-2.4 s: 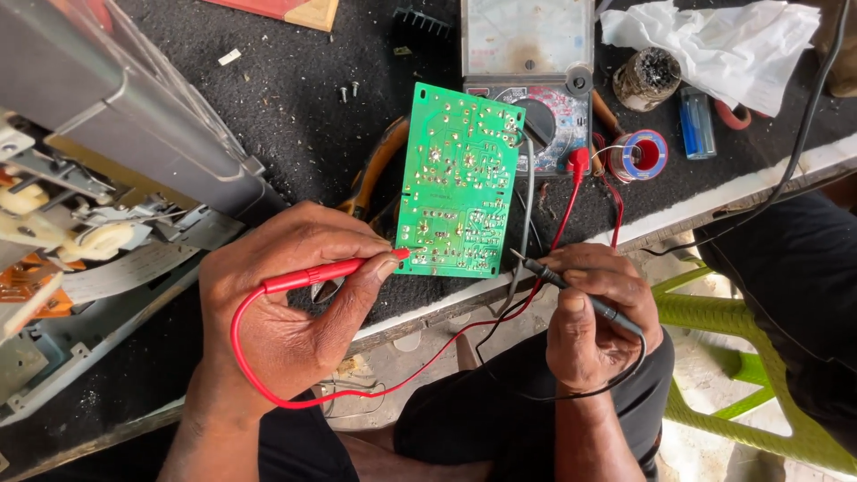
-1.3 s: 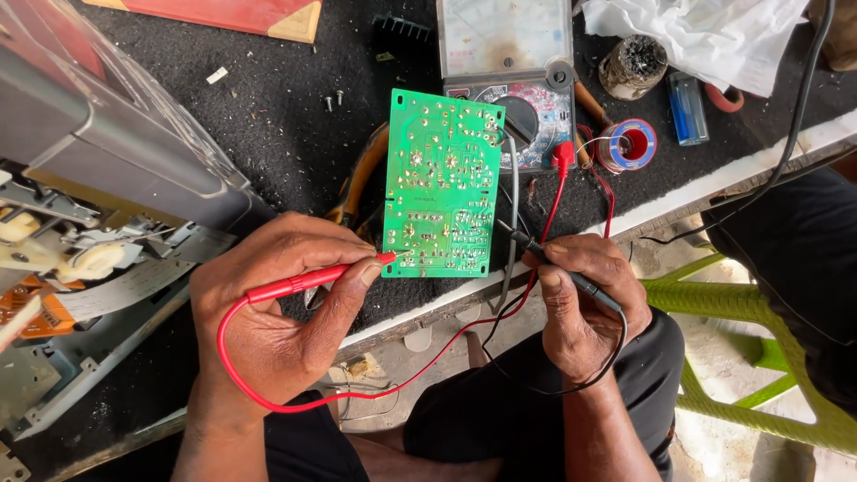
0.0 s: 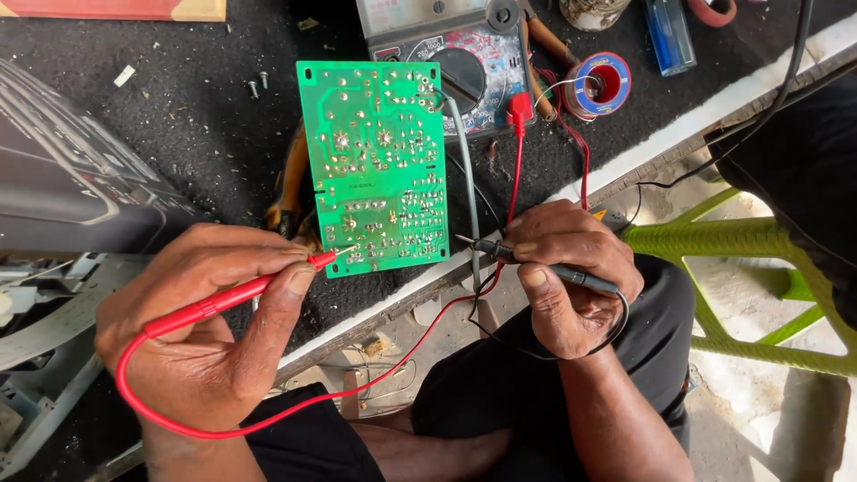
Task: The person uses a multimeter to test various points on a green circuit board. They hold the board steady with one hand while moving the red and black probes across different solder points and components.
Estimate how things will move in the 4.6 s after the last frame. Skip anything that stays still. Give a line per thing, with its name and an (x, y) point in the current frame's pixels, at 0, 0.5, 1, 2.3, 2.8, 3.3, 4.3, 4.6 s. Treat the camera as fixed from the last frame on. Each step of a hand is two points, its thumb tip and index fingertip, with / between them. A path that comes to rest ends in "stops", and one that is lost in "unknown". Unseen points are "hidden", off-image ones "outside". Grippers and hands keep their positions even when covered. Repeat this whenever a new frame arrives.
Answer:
black multimeter probe: (546, 266) (546, 264) (542, 258) (538, 233) stops
left hand: (295, 255)/(301, 259) (302, 258)/(302, 266) (294, 264)/(299, 272) (291, 266)/(297, 274) (290, 266)/(296, 274) (287, 268)/(292, 276) stops
right hand: (529, 269)/(524, 257) (534, 264)/(532, 254) (534, 262)/(537, 249) (527, 240)/(547, 227) (530, 236)/(548, 225) stops

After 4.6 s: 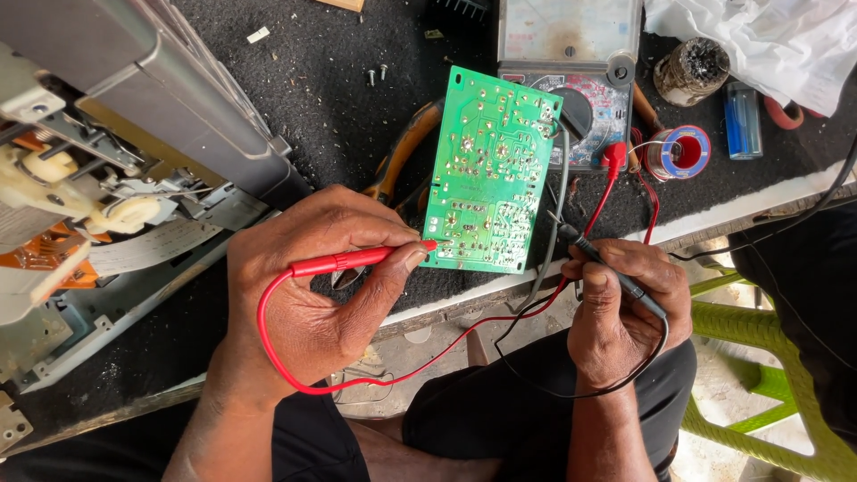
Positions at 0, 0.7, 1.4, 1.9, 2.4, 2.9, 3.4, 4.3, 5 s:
black multimeter probe: (608, 266) (607, 267) (607, 267) (588, 281) (575, 280) (568, 275) stops
right hand: (601, 267)/(613, 261) (600, 267)/(615, 262) (602, 267)/(614, 262) (574, 286)/(590, 279) (565, 286)/(571, 274) (560, 288)/(571, 276) (558, 283)/(569, 274) stops

